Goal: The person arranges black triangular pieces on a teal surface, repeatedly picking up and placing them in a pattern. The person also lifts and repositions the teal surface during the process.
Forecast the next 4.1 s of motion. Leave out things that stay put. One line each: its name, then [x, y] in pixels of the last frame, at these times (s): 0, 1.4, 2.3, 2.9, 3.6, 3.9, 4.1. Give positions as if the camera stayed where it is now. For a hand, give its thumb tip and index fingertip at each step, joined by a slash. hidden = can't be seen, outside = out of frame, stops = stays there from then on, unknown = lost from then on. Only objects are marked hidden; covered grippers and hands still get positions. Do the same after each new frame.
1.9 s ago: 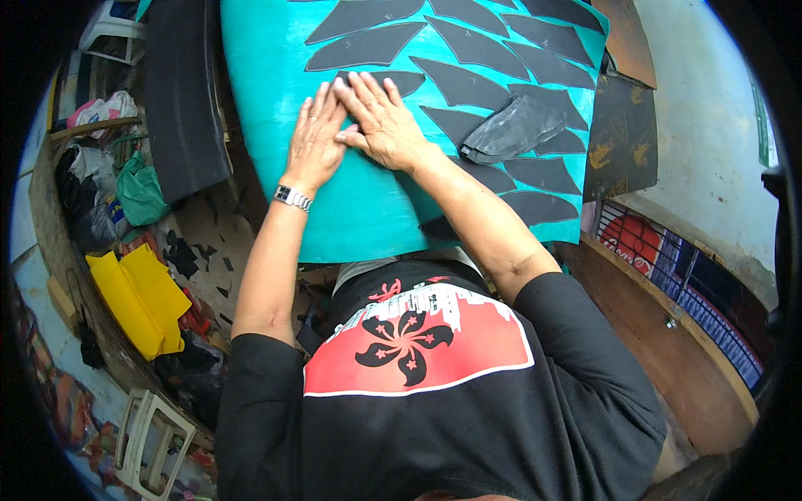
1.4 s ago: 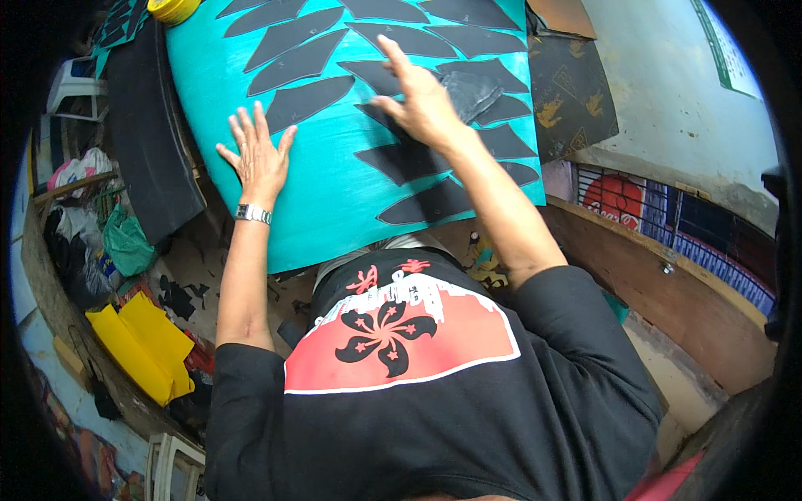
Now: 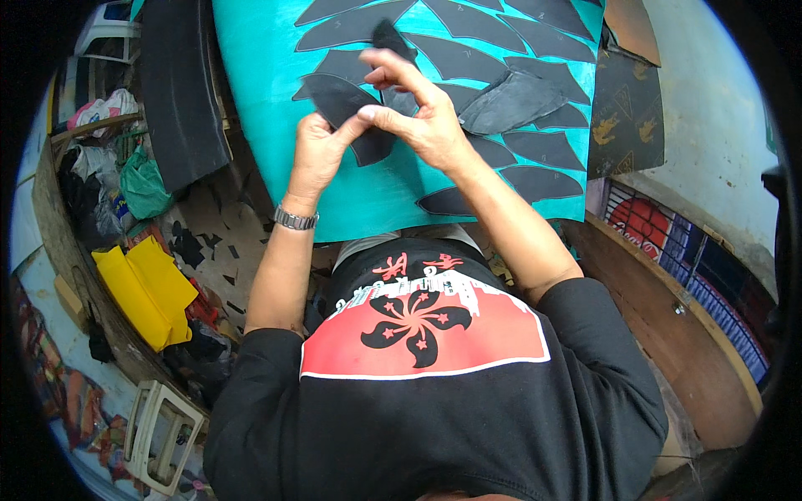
black curved triangular piece: [347, 110] [370, 111] [356, 109] stops
left hand: [366, 118]/[365, 102] [354, 110]/[354, 101] [333, 116]/[327, 111] [333, 116]/[327, 110] [338, 118]/[329, 111] stops
right hand: [369, 119]/[367, 78] [423, 97]/[437, 58] [418, 85]/[440, 35] [420, 76]/[417, 48] [420, 69]/[423, 42] stops

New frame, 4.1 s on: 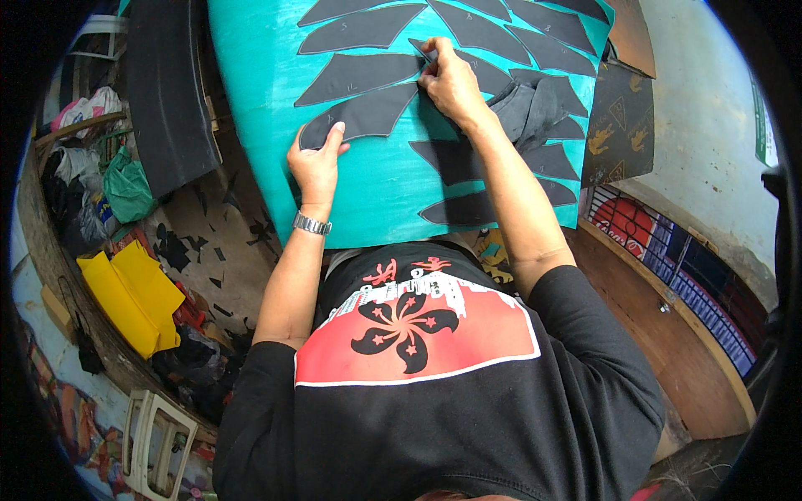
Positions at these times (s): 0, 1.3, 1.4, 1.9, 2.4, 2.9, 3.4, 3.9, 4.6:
black curved triangular piece: hidden hidden hidden hidden [521, 112] [484, 158] [347, 166] [386, 203] [365, 160]
left hand: [341, 125]/[333, 119] [325, 121]/[314, 131] [314, 126]/[301, 134] [362, 159]/[344, 115] [517, 160]/[525, 129] [489, 141]/[487, 128] [329, 160]/[324, 151] [402, 224]/[402, 213] [334, 165]/[331, 153]
right hand: [423, 75]/[426, 47] [360, 157]/[368, 103] [358, 158]/[365, 104] [389, 128]/[407, 79] [524, 121]/[547, 103] [519, 157]/[521, 109] [410, 161]/[412, 117] [374, 207]/[384, 109] [426, 156]/[446, 114]

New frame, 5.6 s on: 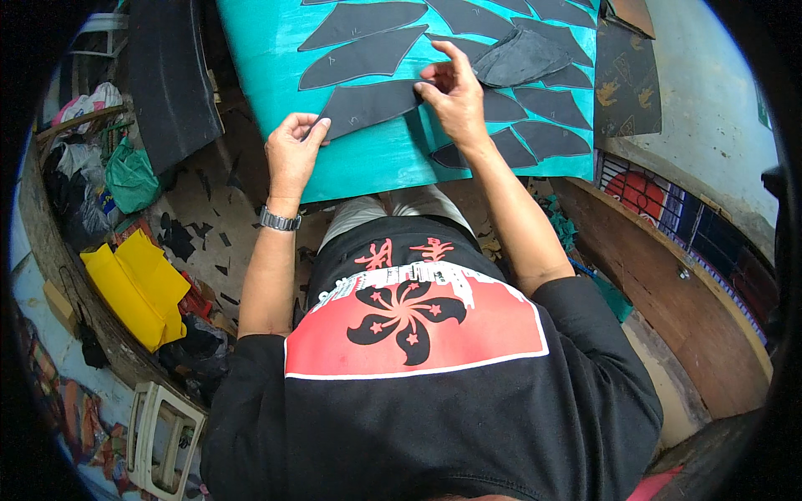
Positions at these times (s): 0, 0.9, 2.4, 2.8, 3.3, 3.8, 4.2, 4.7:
black curved triangular piece: [366, 105] [375, 121] [362, 108] stops
left hand: [328, 118]/[321, 121] [348, 152]/[345, 126] [334, 114]/[326, 107] [335, 109]/[329, 105] [334, 111]/[328, 107] [335, 114]/[330, 111] [333, 113]/[327, 108] [337, 116]/[330, 115]
right hand: [417, 87]/[434, 45] [409, 77]/[411, 19] [418, 98]/[439, 48] [413, 84]/[420, 35] [420, 86]/[428, 35] [424, 84]/[432, 41] [423, 82]/[429, 43] [422, 75]/[426, 37]

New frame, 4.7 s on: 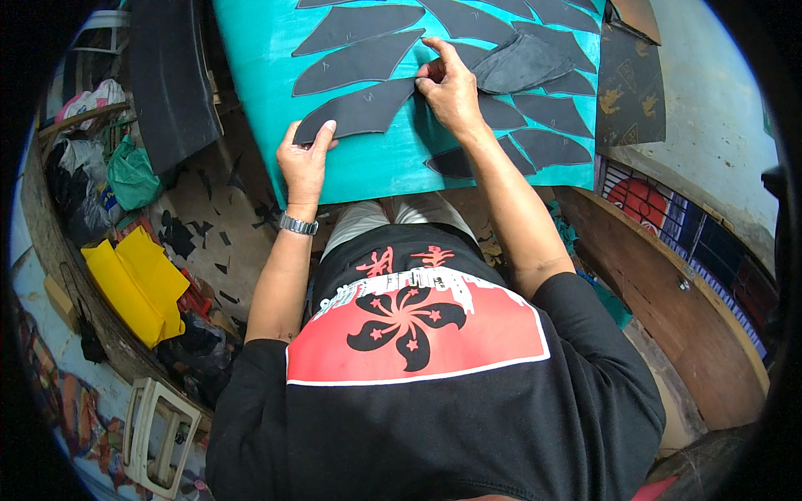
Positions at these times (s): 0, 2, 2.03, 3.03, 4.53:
left hand: [331, 122]/[325, 120] [372, 153]/[343, 115] [378, 156]/[342, 106] [338, 124]/[325, 128] [327, 117]/[328, 122]
right hand: [419, 80]/[423, 41] [396, 105]/[374, 51] [394, 103]/[379, 45] [406, 96]/[417, 46] [410, 73]/[429, 23]

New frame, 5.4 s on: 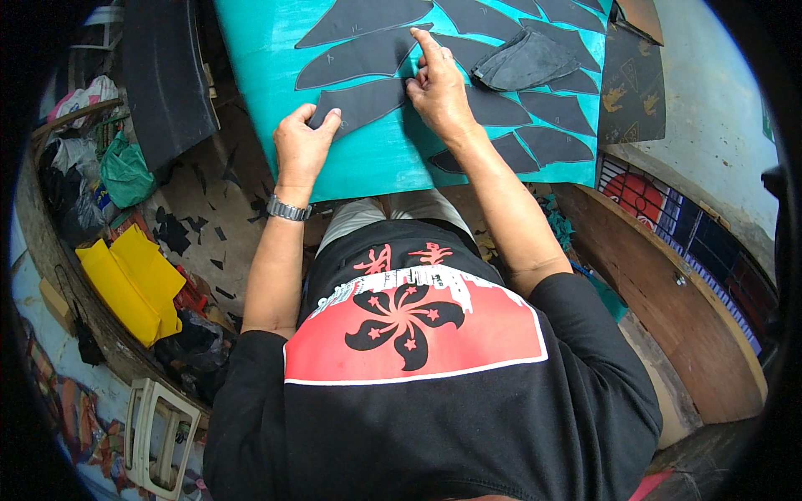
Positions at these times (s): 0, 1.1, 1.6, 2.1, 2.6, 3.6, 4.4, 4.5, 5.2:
black curved triangular piece: [361, 104] [340, 111] [347, 99] [354, 87] [351, 101] stops
black curved triangular piece: hidden hidden [544, 113] [551, 92] [578, 241] [494, 133] [379, 170] [378, 170] [376, 159]
left hand: [337, 109]/[318, 121] [289, 129]/[269, 111] unknown
right hand: [412, 82]/[412, 32] [377, 135]/[383, 83] [492, 84]/[514, 44] [548, 61]/[573, 46] [499, 87]/[499, 52] [472, 84]/[459, 51] [422, 111]/[444, 71] [423, 107]/[445, 68] [426, 102]/[454, 55]

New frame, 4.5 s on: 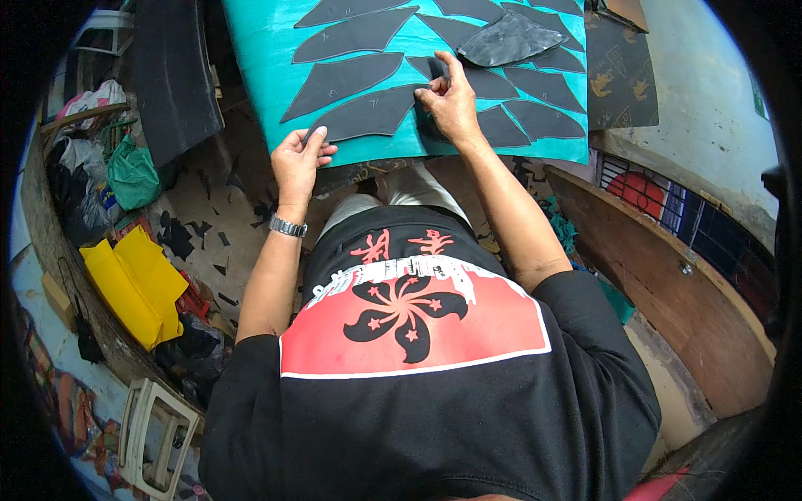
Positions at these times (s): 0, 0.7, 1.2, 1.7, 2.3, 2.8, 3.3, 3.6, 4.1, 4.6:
black curved triangular piece: [365, 115] [363, 103] [361, 104] [367, 112] [478, 98] stops
stack of black pieces: [509, 40] [509, 40] [509, 40] [509, 40] [509, 40] [509, 40] [509, 40] [509, 40] [509, 40] [622, 85]
large teal sheet: [407, 40] [407, 40] [407, 40] [407, 40] [438, 4] [459, 25] [461, 45] [432, 48] [469, 73] [469, 73]
left hand: [322, 125]/[321, 131] [329, 119]/[324, 127] [351, 162]/[339, 118] [416, 162]/[434, 102] [485, 67]/[475, 23] [498, 112]/[493, 55] [560, 122]/[564, 79] [569, 123]/[575, 81] [483, 84]/[489, 53] [422, 172]/[419, 114]
right hand: [416, 90]/[435, 53] [418, 85]/[442, 40] [380, 145]/[381, 97] [527, 37]/[586, 36] [564, 50]/[589, 50] [599, 100]/[601, 97] [634, 115]/[636, 114] [636, 107]/[642, 108] [619, 100]/[638, 104] [586, 83]/[622, 93]

